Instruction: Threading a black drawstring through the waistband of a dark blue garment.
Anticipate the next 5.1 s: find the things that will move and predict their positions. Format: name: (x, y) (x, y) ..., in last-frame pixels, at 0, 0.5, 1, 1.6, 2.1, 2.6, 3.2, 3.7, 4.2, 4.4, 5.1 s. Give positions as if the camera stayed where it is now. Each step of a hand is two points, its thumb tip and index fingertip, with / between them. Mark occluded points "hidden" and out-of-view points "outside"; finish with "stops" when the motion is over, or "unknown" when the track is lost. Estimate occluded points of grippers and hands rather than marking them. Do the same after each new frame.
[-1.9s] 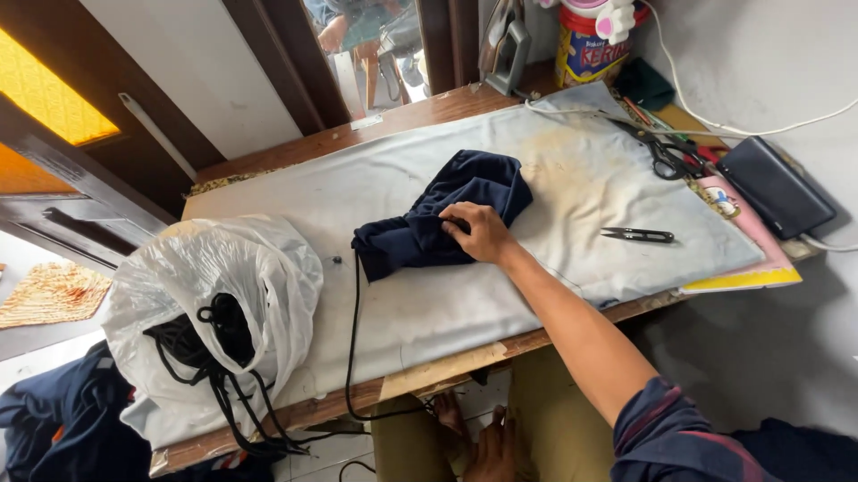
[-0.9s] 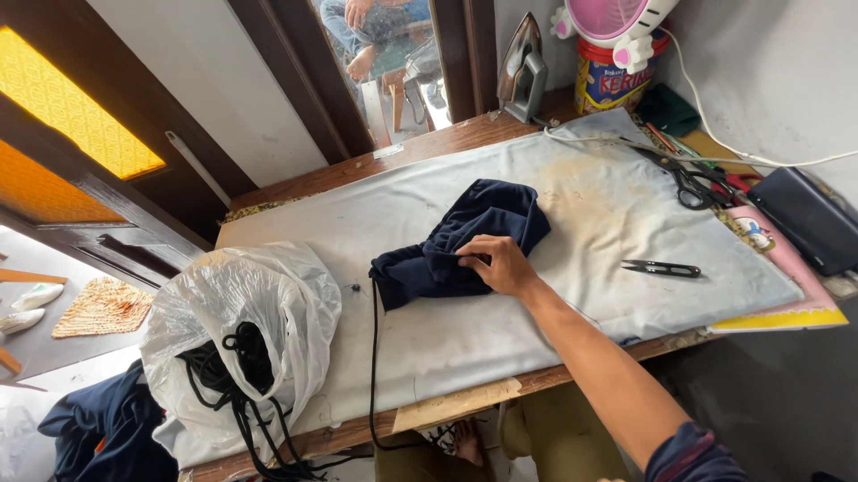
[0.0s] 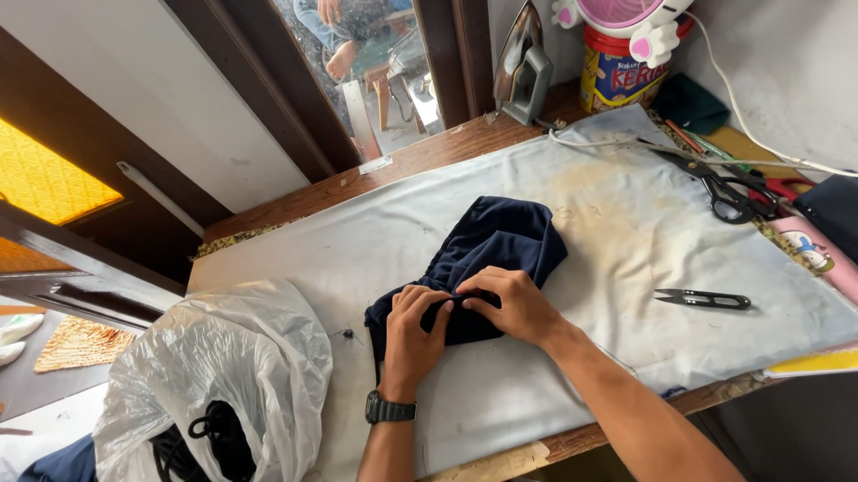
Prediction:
dark blue garment: (476, 261) (476, 262) (474, 261) (470, 265) (467, 267) (466, 267) stops
left hand: (449, 300)/(450, 301) (452, 301)/(453, 305) (449, 309)/(451, 309) (454, 314)/(457, 310) (458, 315)/(464, 317) (460, 318)/(458, 317) (464, 323)/(467, 328) (452, 315)/(444, 307) (459, 313)/(454, 315) (456, 313)/(451, 316) (459, 318)/(452, 324)
right hand: (461, 298)/(458, 296) (458, 302)/(455, 301) (454, 307)/(455, 313) (459, 314)/(463, 314) (458, 321)/(467, 323) (468, 314)/(466, 306) (465, 320)/(473, 326) (477, 300)/(485, 307) (463, 309)/(471, 310) (466, 308)/(467, 307) (463, 317)/(460, 320)

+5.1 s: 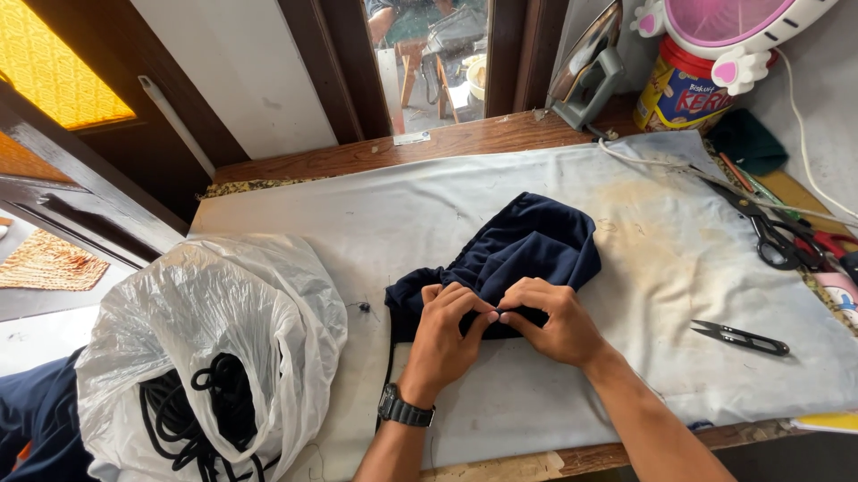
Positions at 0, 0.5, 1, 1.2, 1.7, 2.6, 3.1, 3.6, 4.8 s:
black drawstring: (390, 363) (395, 359) (395, 355) (394, 324) (395, 359) (394, 360) (392, 361) stops
left hand: (497, 311)/(490, 315) (503, 317)/(492, 321) (500, 310)/(486, 307) (486, 304)/(473, 303) (496, 304)/(490, 305) (504, 318)/(491, 312) (506, 315)/(495, 307) (506, 316)/(498, 320) (495, 312)/(491, 317)
right hand: (499, 310)/(495, 312) (498, 311)/(498, 314) (506, 301)/(509, 311) (516, 296)/(516, 304) (507, 301)/(509, 302) (511, 307)/(511, 318) (508, 307)/(509, 316) (502, 315)/(505, 315) (498, 313)/(499, 313)

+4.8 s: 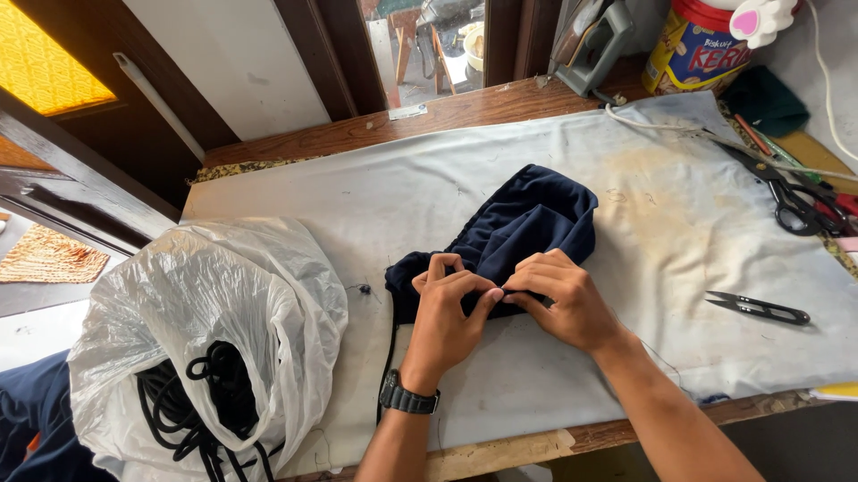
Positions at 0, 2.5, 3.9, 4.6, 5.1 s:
left hand: (500, 293)/(496, 298) (486, 274)/(485, 274) (486, 278)/(486, 278) stops
right hand: (503, 294)/(504, 293) outside outside outside outside

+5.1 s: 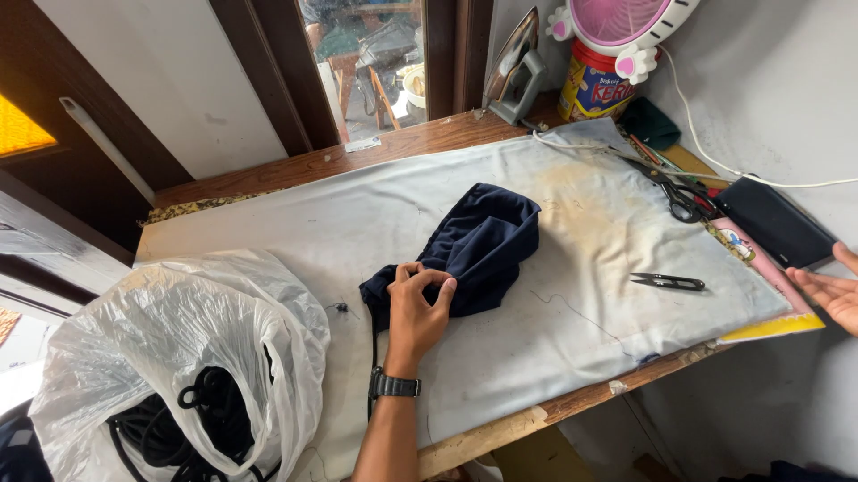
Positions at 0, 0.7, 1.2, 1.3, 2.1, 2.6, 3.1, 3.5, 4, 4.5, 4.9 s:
left hand: (454, 282)/(455, 286) (452, 276)/(457, 275) (428, 261)/(436, 264) (440, 263)/(442, 270) (452, 274)/(450, 279) (440, 267)/(443, 274) (448, 267)/(447, 272) (442, 264)/(442, 267) (458, 270)/(458, 272) (450, 271)/(434, 274) (412, 270)/(395, 272)
right hand: (823, 249)/(813, 261) (526, 300)/(513, 274) (449, 257)/(436, 256) (450, 265)/(449, 263) (452, 277)/(447, 270) (468, 261)/(470, 257) (454, 277)/(457, 276) (454, 276)/(454, 274) (456, 275)/(459, 278) (487, 249)/(491, 259) (576, 189)/(569, 202)

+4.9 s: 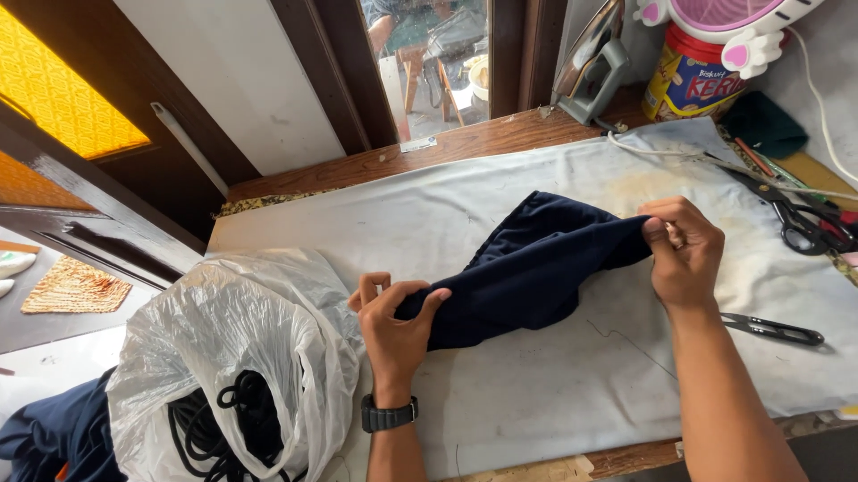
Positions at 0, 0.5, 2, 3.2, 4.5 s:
dark blue garment: (520, 274) (523, 273) (482, 263) (475, 263) (474, 262)
left hand: (447, 291)/(429, 292) (429, 281)/(417, 302) (512, 275)/(510, 276) (515, 285)/(508, 293) (517, 289)/(510, 282)
right hand: (648, 213)/(638, 226) (642, 204)/(633, 216) (529, 269)/(528, 268) (519, 286)/(522, 288) (519, 289)/(520, 288)

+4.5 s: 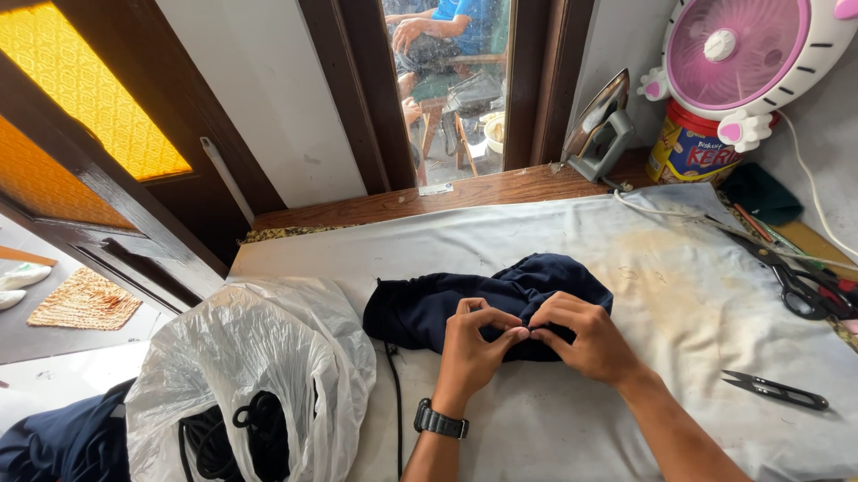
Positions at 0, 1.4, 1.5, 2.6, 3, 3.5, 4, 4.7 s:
dark blue garment: (488, 303) (509, 315) (509, 317) (487, 305) stops
black drawstring: (398, 404) (394, 370) (393, 369) (403, 406) stops
left hand: (528, 332)/(521, 325) (462, 296)/(439, 298) (475, 300)/(441, 274) (532, 323)/(532, 315) (517, 318)/(519, 317) (526, 316)/(523, 317) (529, 318)/(533, 315) (528, 317)/(533, 304)
right hand: (530, 332)/(532, 331) (603, 285)/(607, 290) (586, 290)/(585, 293) (537, 318)/(534, 315) (531, 318)/(533, 317) (532, 317)/(529, 311) (525, 324)/(526, 306) (534, 319)/(535, 317)

